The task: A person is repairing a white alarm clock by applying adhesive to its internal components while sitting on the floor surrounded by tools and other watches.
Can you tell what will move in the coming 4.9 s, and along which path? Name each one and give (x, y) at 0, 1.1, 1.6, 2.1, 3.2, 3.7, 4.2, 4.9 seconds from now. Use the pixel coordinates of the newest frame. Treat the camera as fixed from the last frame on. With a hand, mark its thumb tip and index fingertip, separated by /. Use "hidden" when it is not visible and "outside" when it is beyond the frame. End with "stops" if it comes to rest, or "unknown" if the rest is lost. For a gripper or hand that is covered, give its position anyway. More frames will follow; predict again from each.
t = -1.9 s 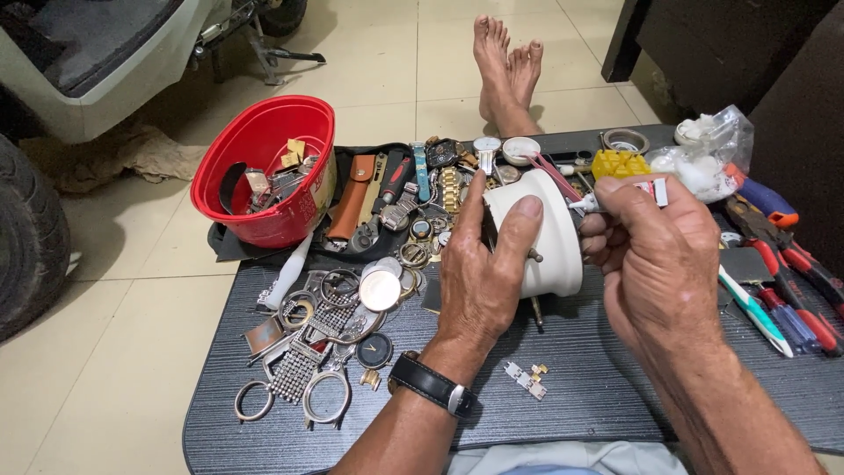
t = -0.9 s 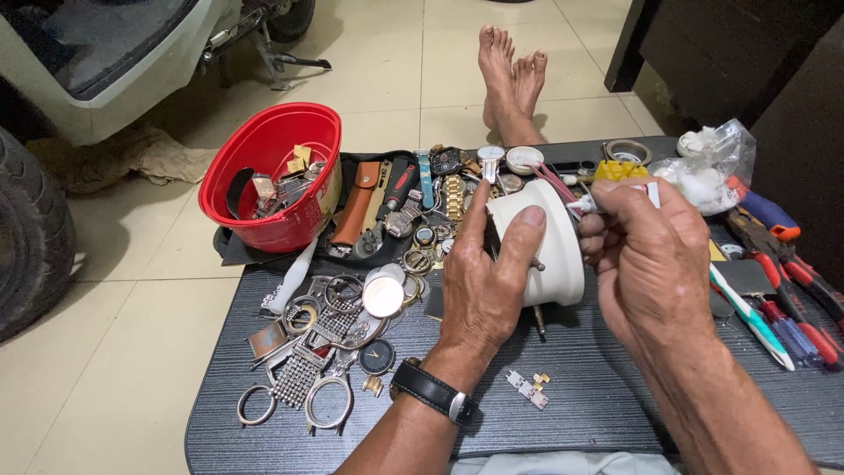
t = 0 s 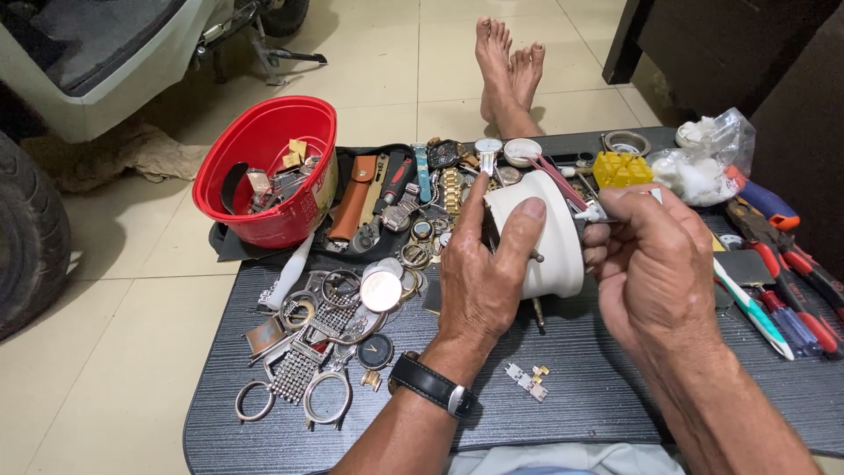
small white and red glue tube: (607, 208) (608, 237) (605, 226) (600, 201) (595, 193) (586, 183) (582, 175) (594, 192)
right hand: (616, 198)/(614, 198) (623, 223)/(619, 224) (617, 210)/(618, 216) (613, 188)/(611, 192) (608, 179)/(608, 179) (600, 170)/(600, 170) (597, 163)/(591, 164) (609, 180)/(609, 178)

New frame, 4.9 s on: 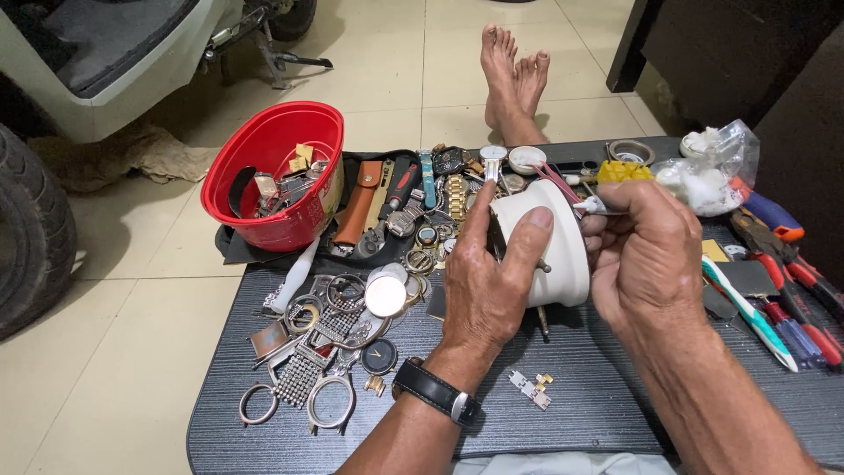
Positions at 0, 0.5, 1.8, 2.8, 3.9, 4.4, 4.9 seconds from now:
small white and red glue tube: (600, 203) (605, 218) (612, 218) (608, 205) (608, 197) (606, 189) (605, 199)
left hand: (540, 222)/(493, 183) (538, 223)/(493, 185) (537, 229)/(509, 181) (549, 230)/(519, 183) stops
right hand: (616, 192)/(615, 190) (625, 205)/(624, 207) (630, 206)/(619, 213) (628, 192)/(612, 204) (623, 183)/(612, 182) (625, 176)/(612, 182) (624, 184)/(614, 188)

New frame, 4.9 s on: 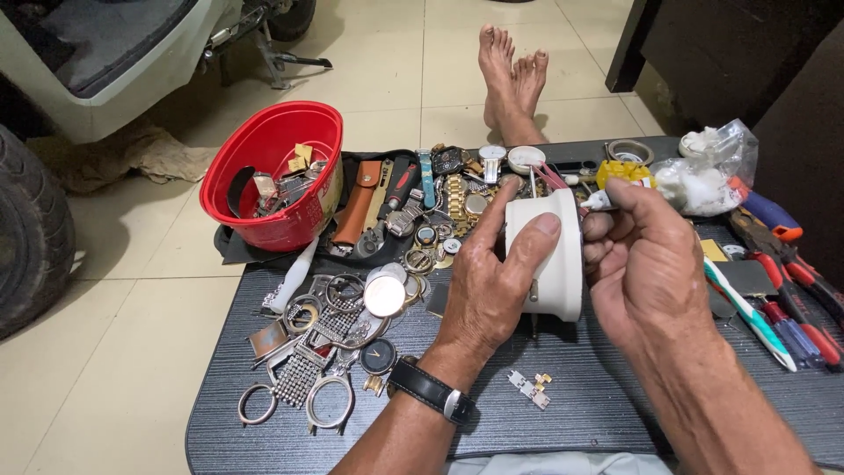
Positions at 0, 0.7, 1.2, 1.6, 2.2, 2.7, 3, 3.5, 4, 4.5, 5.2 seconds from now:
white round alarm clock: (553, 257) (552, 258) (555, 258) (554, 258) (555, 258) (554, 257) (553, 259) (554, 257) (555, 259) (530, 239) (535, 234)
small white and red glue tube: (604, 198) (602, 215) (599, 196) (594, 189) (595, 191) (599, 202) (599, 211) (599, 209) (595, 199) (606, 210) (616, 196)
left hand: (546, 227)/(518, 182) (547, 229)/(518, 182) (547, 232)/(518, 184) (547, 232)/(518, 182) (547, 230)/(518, 182) (547, 229)/(516, 181) (547, 229)/(515, 183) (548, 229)/(519, 181) (546, 232)/(519, 183) (511, 226)/(493, 181) (535, 227)/(496, 169)
right hand: (622, 183)/(612, 187) (621, 203)/(610, 207) (620, 182)/(608, 187) (617, 178)/(605, 186) (618, 181)/(607, 186) (622, 189)/(612, 193) (622, 198)/(613, 203) (620, 194)/(612, 198) (611, 185)/(602, 194) (625, 200)/(605, 208) (635, 183)/(627, 189)

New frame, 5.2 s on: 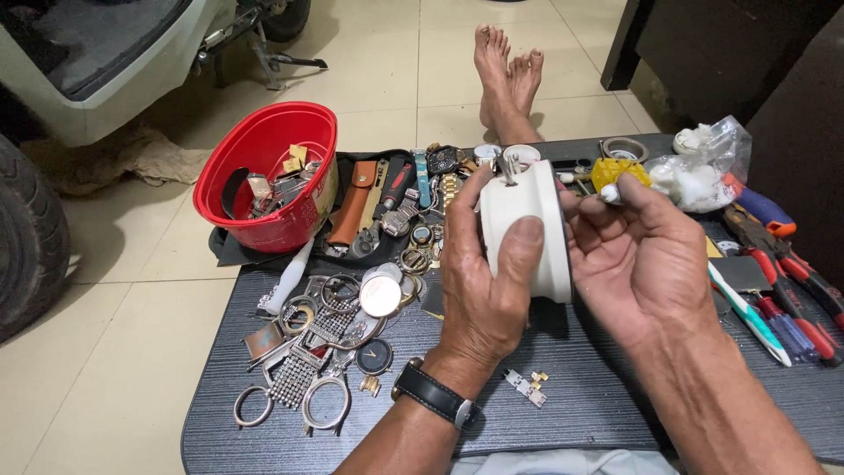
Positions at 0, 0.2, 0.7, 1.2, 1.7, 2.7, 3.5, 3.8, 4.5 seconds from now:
white round alarm clock: (530, 232) (526, 232) (569, 264) (528, 244) (535, 249) stops
small white and red glue tube: (611, 194) (610, 203) (620, 222) (611, 222) (612, 255) (611, 255) (611, 234) stops
left hand: (529, 226)/(491, 168) (514, 235)/(493, 168) (564, 254)/(532, 180) (493, 213)/(495, 174) (507, 222)/(508, 179) stops
right hand: (629, 180)/(621, 186) (626, 189)/(617, 199) (635, 210)/(612, 202) (634, 206)/(626, 215) (621, 244)/(615, 248) (609, 245)/(600, 248) (612, 223)/(600, 221) (615, 211)/(607, 214) (616, 217)/(603, 212)

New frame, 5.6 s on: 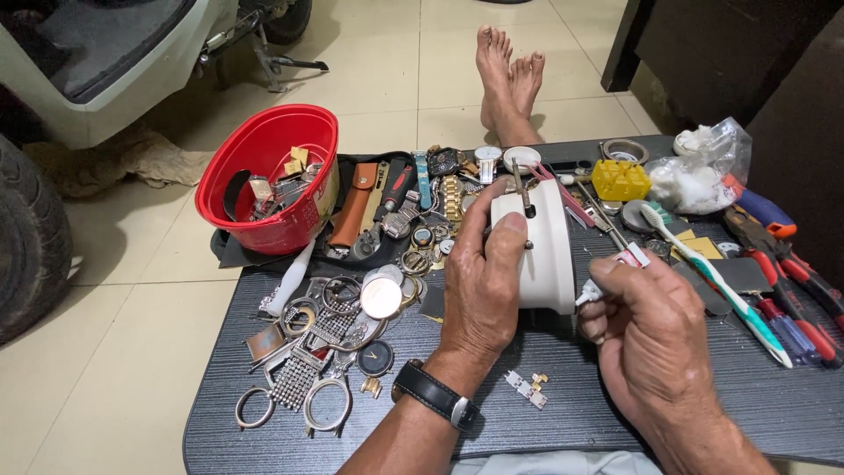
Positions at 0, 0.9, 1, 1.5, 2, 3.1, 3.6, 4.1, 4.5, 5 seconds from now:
small white and red glue tube: (609, 277) (610, 237) (609, 232) (606, 217) (603, 200) (606, 218) (613, 265) (611, 278) (611, 275) (613, 259)
right hand: (609, 267)/(599, 269) (609, 224)/(600, 225) (609, 221)/(601, 220) (609, 204)/(598, 208) (604, 187)/(591, 190) (606, 208)/(597, 209) (613, 252)/(604, 256) (609, 265)/(600, 270) (612, 262)/(604, 267) (615, 245)/(609, 252)

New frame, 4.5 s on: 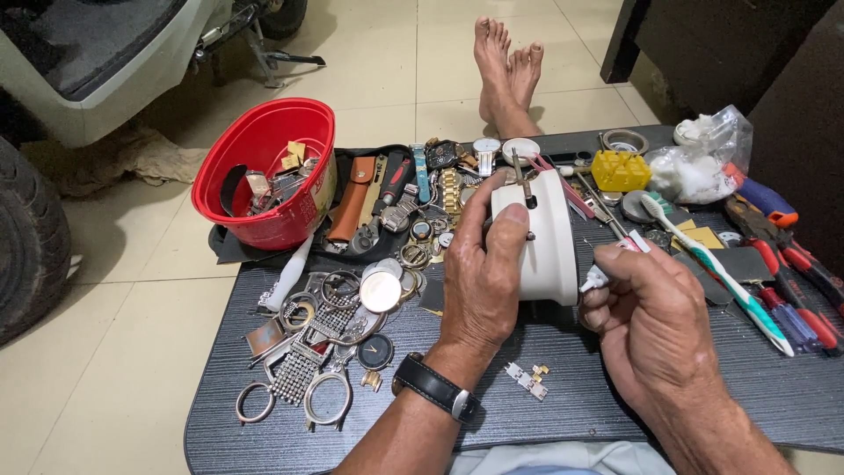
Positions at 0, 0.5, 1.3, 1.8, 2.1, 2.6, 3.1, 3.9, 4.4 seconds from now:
small white and red glue tube: (611, 265) (612, 249) (606, 206) (603, 191) (602, 182) (597, 175) (595, 171) (603, 178) (609, 179)
right hand: (612, 252)/(603, 258) (615, 235)/(609, 242) (607, 196)/(598, 196) (606, 179)/(599, 181) (606, 168)/(596, 173) (603, 160)/(596, 167) (611, 153)/(604, 160) (577, 187)/(594, 171) (588, 186)/(602, 172)

